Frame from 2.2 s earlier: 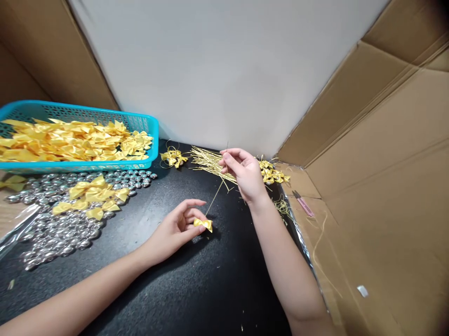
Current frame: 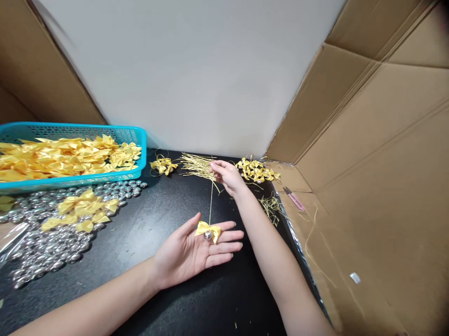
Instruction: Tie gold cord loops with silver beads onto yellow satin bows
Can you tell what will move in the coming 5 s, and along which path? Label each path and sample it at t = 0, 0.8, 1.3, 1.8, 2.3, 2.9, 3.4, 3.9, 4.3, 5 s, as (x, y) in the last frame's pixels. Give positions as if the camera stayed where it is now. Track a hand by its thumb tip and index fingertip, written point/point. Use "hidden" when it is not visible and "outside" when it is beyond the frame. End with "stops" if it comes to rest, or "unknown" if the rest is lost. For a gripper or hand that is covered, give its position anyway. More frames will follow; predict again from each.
yellow satin bow with silver bead and gold tie: (208, 231) (191, 246) (189, 247) (193, 247) (194, 249) (195, 252) (193, 251) (193, 254) stops
gold cord loop: hidden hidden hidden hidden hidden hidden hidden hidden (255, 191) (187, 198)
left hand: (205, 212)/(234, 225) (192, 246)/(203, 235) (193, 250)/(201, 243) (202, 251)/(190, 258) (201, 248)/(199, 245) (201, 250)/(199, 256) (193, 254)/(200, 252) (199, 291)/(216, 247) (200, 281)/(213, 244) (197, 187)/(194, 205)
right hand: (207, 163)/(210, 165) (191, 181)/(194, 182) (187, 181)/(193, 185) (194, 181)/(194, 183) (196, 188)/(194, 189) (197, 192)/(197, 192) (239, 177)/(239, 177) (238, 184)/(241, 181) (258, 171)/(256, 174) (230, 185)/(230, 188)

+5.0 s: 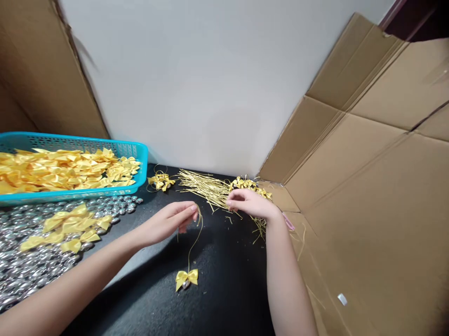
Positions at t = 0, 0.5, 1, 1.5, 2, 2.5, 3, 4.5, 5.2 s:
gold cord loop: (188, 217) (192, 219) (189, 221) (187, 220) (180, 215) (192, 223) (196, 230) (208, 224) (208, 236)
left hand: (199, 206)/(194, 223) (193, 215)/(180, 228) (190, 215)/(179, 228) (187, 214)/(176, 227) (183, 210)/(175, 219) (187, 221)/(179, 231) (187, 239)/(185, 244) (198, 228)/(198, 229) (205, 235)/(203, 233)

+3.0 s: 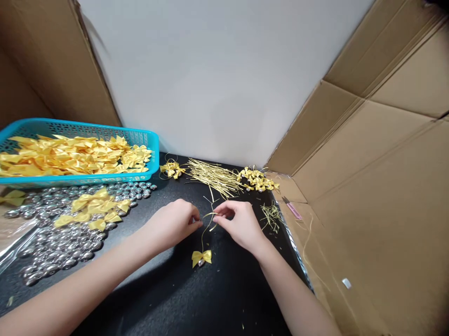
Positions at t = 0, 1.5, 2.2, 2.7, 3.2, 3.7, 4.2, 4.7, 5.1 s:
gold cord loop: (208, 215) (219, 209) (219, 220) (219, 230) (217, 233) (218, 227) (219, 229) (220, 229) (225, 226)
left hand: (200, 223)/(198, 227) (211, 213)/(210, 213) (218, 219)/(214, 217) (220, 223)/(218, 223) (217, 224)/(217, 224) (216, 219)/(210, 209) (215, 220)/(210, 210) (216, 223)/(213, 213) (202, 234)/(199, 236)
right hand: (213, 220)/(211, 216) (222, 215)/(226, 219) (222, 216)/(228, 222) (224, 220)/(227, 225) (223, 221)/(225, 226) (225, 221)/(224, 225) (221, 222)/(217, 223) (219, 222)/(217, 225) (218, 222)/(217, 227)

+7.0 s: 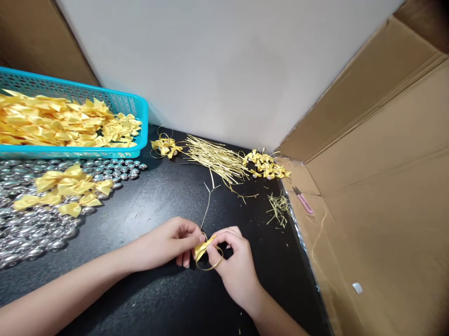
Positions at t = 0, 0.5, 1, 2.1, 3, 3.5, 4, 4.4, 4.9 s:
yellow satin bow with silver bead and gold tie: (202, 248) (202, 250) (203, 244) (207, 240) (209, 242) (208, 240) (206, 238) (197, 245) (197, 235)
gold cord loop: (208, 259) (208, 260) (210, 259) (208, 256) (215, 254) (211, 254) (205, 247) (198, 242) (188, 235)
left hand: (214, 238)/(201, 254) (211, 249)/(198, 263) (213, 250)/(203, 262) (211, 247)/(205, 259) (210, 242)/(205, 258) (212, 246)/(204, 259) (207, 240)/(200, 251) (203, 249)/(195, 262) (203, 234)/(195, 242)
right hand: (210, 247)/(210, 253) (209, 249)/(208, 255) (210, 247)/(209, 253) (213, 244)/(210, 249) (215, 242)/(214, 246) (212, 243)/(212, 249) (215, 263)/(203, 257) (205, 240)/(199, 251) (222, 248)/(223, 259)

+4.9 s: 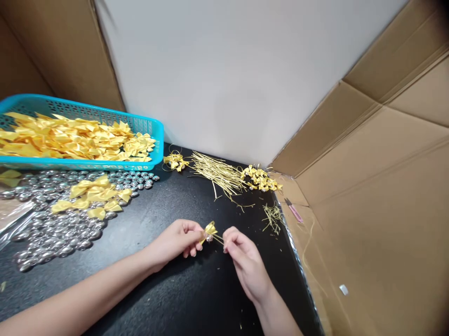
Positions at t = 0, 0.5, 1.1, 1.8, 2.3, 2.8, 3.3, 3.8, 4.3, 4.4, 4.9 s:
gold cord loop: (197, 237) (202, 219) (199, 229) (187, 232) (196, 228) (199, 232) (199, 233) (197, 232) (193, 236) stops
left hand: (210, 235)/(202, 244) (210, 228)/(200, 236) (211, 224)/(202, 238) (209, 228)/(199, 242) (211, 228)/(203, 238) (213, 230)/(203, 242) (212, 233)/(202, 244) (211, 235)/(206, 242) stops
right hand: (229, 242)/(228, 254) (275, 254)/(270, 263) (259, 226)/(255, 230) (238, 230)/(236, 236) (227, 236)/(222, 240) (221, 236)/(214, 241) (221, 236)/(215, 244) (217, 236)/(213, 245) stops

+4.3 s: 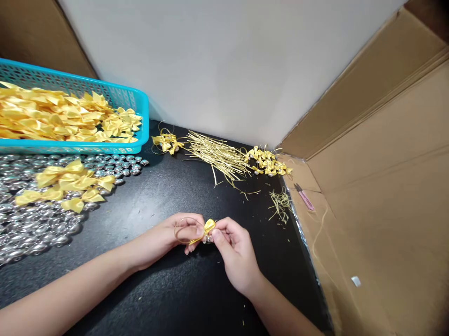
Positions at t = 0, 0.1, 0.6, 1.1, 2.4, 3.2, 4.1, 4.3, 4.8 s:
gold cord loop: (186, 231) (186, 232) (189, 234) (193, 237) stops

